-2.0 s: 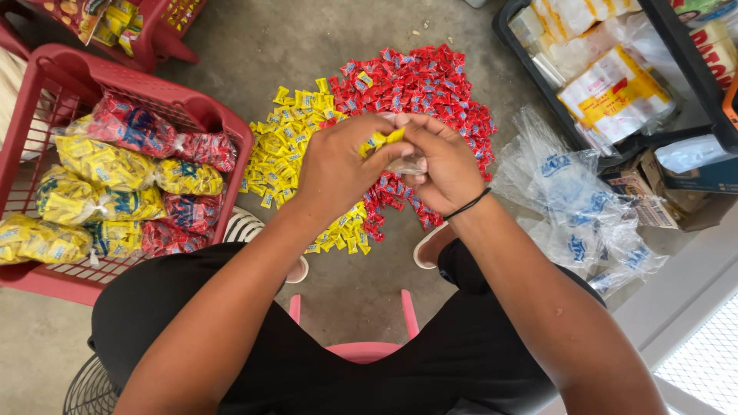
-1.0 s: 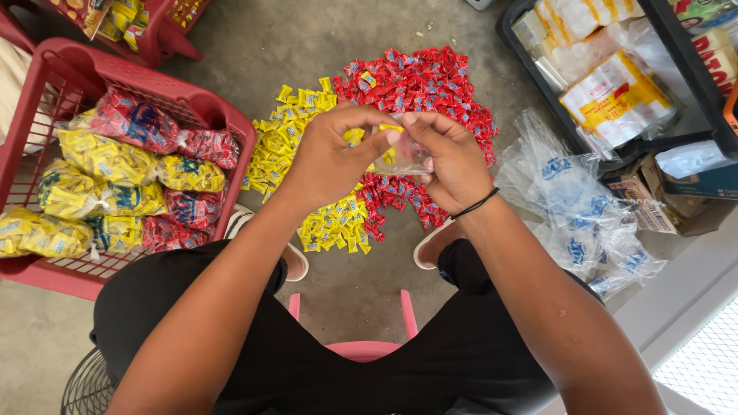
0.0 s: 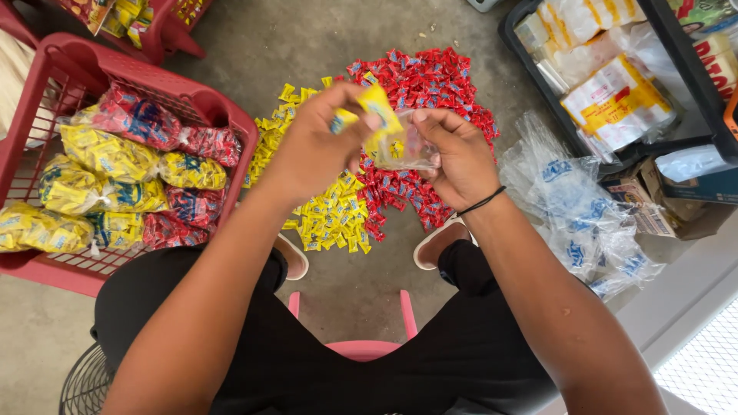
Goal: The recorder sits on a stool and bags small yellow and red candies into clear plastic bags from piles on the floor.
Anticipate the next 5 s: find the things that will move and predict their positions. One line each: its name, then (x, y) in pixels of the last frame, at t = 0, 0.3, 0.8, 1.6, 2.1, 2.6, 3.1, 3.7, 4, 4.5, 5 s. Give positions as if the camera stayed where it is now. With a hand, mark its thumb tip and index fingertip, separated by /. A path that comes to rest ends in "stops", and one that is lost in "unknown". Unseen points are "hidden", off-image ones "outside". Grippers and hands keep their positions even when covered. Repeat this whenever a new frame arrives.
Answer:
clear plastic bag: (406, 145) (409, 151) (406, 138) (404, 147) (399, 148) (412, 160) (405, 139) (412, 149) (413, 155) (388, 170) (400, 176)
handful of yellow candies: (367, 115) (387, 141) (330, 124) (370, 137) (355, 115) hidden hidden hidden hidden hidden hidden
handful of yellow candies: hidden hidden hidden hidden hidden hidden hidden hidden hidden (329, 132) (368, 143)
left hand: (372, 118)/(373, 105) (404, 147)/(411, 118) (336, 96)/(344, 93) (382, 142)/(379, 114) (378, 116)/(377, 107) (386, 118)/(392, 95) (331, 204)/(304, 173) (311, 171)/(299, 173) (298, 147)/(300, 154) (330, 99)/(341, 102) (371, 119)/(368, 109)
right hand: (422, 116)/(416, 117) (420, 119)/(412, 119) (424, 112)/(416, 113) (417, 119)/(410, 121) (414, 119)/(405, 120) (419, 127)/(411, 126) (427, 119)/(420, 114) (424, 118)/(412, 119) (426, 130)/(417, 125) (401, 145)/(396, 147) (408, 138)/(396, 139)

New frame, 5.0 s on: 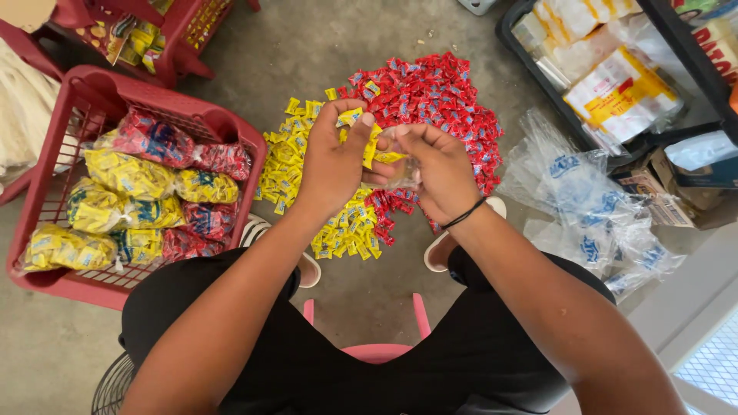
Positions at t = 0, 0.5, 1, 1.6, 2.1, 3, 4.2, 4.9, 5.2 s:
clear plastic bag: (399, 168) (406, 156) (401, 157) (402, 157) (411, 156) (372, 145) (240, 147) (339, 106) (382, 139)
handful of yellow candies: hidden hidden hidden hidden hidden hidden hidden (411, 178) (444, 178)
left hand: (368, 116)/(366, 107) (387, 139)/(384, 120) (388, 154)/(372, 134) (409, 164)/(386, 121) (360, 164)/(351, 161) (340, 135)/(335, 117) (297, 113)/(285, 89) (327, 101)/(320, 89) (359, 119)/(365, 115)
right hand: (404, 131)/(393, 133) (420, 124)/(412, 127) (416, 125)/(407, 125) (413, 127)/(404, 130) (422, 125)/(415, 128) (401, 130)/(404, 133) (338, 197)/(339, 177) (415, 153)/(400, 160) (441, 162)/(421, 160)

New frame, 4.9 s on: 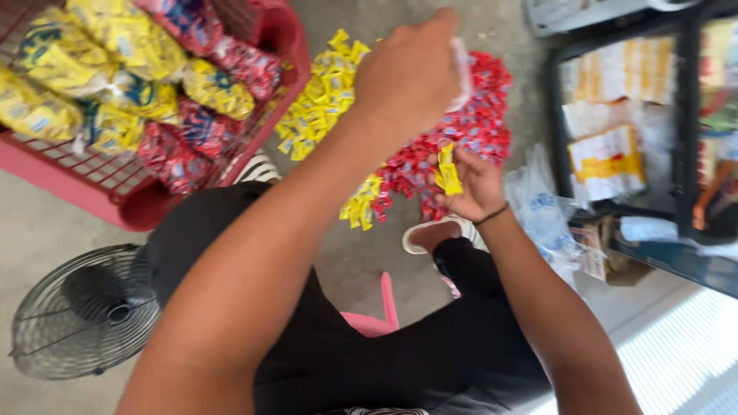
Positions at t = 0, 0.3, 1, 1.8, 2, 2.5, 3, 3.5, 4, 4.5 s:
clear plastic bag: (459, 76) (478, 130) (484, 166) (480, 174) (478, 174) (480, 172) (473, 179) (476, 167) (484, 170) (513, 87)
handful of yellow candies: (447, 171) (521, 195) (492, 186) (533, 180) (505, 193) (544, 186) (504, 187) (500, 198) hidden hidden
left hand: (452, 63)/(446, 45) (470, 100)/(471, 97) (478, 154)/(471, 160) (475, 154)/(469, 158) (475, 155)/(467, 158) (472, 149)/(469, 148) (480, 154)/(473, 155) (486, 160)/(478, 165) (478, 152)/(472, 152) (508, 72)/(496, 78)
right hand: (462, 148)/(444, 148) (528, 179)/(505, 168) (487, 197)/(481, 179) (521, 182)/(514, 172) (489, 188)/(491, 176) (553, 167)/(541, 160) (489, 179)/(492, 167) (482, 188)/(480, 168) (513, 190)/(497, 157) (395, 167)/(394, 161)

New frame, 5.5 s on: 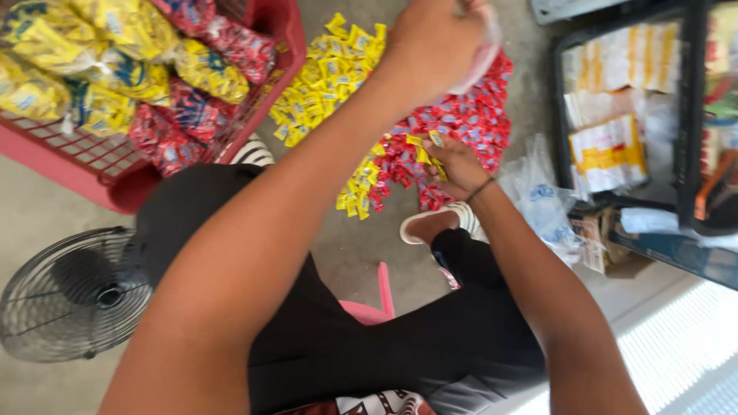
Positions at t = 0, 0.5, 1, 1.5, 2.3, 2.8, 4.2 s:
clear plastic bag: (482, 52) (475, 137) (483, 144) (491, 138) (488, 134) (491, 141) (485, 142)
handful of yellow candies: (428, 153) (527, 155) (514, 152) (544, 136) (516, 140) (538, 157) (512, 145)
left hand: (484, 16)/(475, 25) (488, 109)/(483, 109) (495, 118)/(485, 124) (492, 115)/(488, 119) (488, 109)/(485, 114) (492, 119)/(487, 121) (484, 119)/(481, 123)
right hand: (428, 143)/(424, 143) (528, 150)/(521, 139) (501, 150)/(504, 129) (533, 127)/(531, 127) (511, 148)/(503, 156) (561, 132)/(535, 137) (519, 138)/(506, 125)

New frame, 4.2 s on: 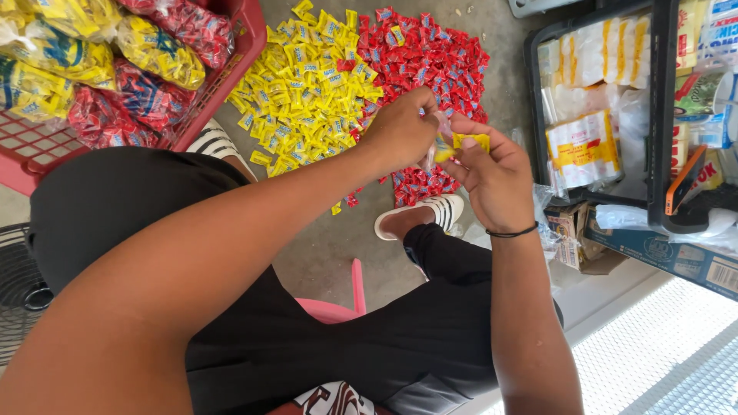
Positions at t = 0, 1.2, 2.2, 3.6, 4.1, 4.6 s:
clear plastic bag: (438, 141) (457, 77) outside (426, 134) (430, 133) (430, 139)
handful of yellow candies: hidden hidden hidden (451, 148) (480, 137) (468, 129)
left hand: (436, 116)/(434, 120) (446, 36)/(439, 41) outside (431, 111)/(429, 119) (431, 109)/(426, 114) (430, 104)/(426, 109)
right hand: (470, 137)/(457, 123) (460, 129)/(456, 130) (325, 123)/(325, 122) (441, 149)/(442, 134) (474, 128)/(480, 130) (468, 118)/(460, 124)

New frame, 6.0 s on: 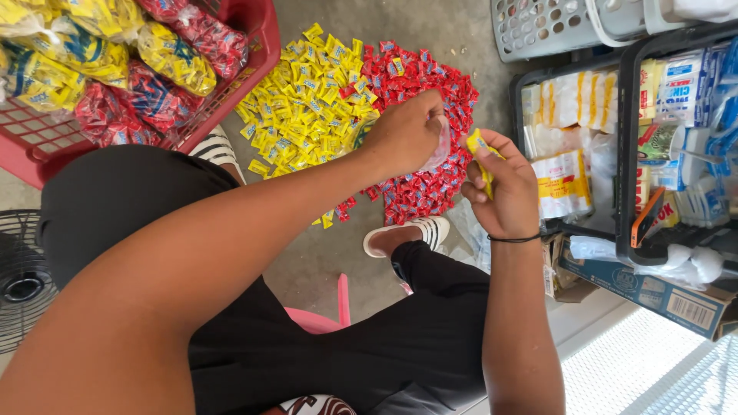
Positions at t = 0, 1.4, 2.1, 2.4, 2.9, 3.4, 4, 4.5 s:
clear plastic bag: (438, 145) (433, 144) (436, 136) (429, 130) (435, 121) (438, 105) (422, 49) (441, 67)
handful of yellow candies: (480, 157) (484, 175) hidden hidden hidden hidden hidden hidden
left hand: (443, 120)/(437, 120) (438, 119)/(434, 125) (438, 120)/(433, 125) (433, 108)/(429, 113) (432, 118)/(428, 98) (420, 100)/(428, 76) (405, 43)/(409, 11) (421, 52)/(428, 21)
right hand: (484, 153)/(482, 136) (493, 142)/(486, 134) (479, 153)/(473, 132) (483, 129)/(480, 122) (458, 129)/(458, 124) (403, 164)/(407, 172) (349, 163)/(352, 164) (322, 158)/(323, 151)

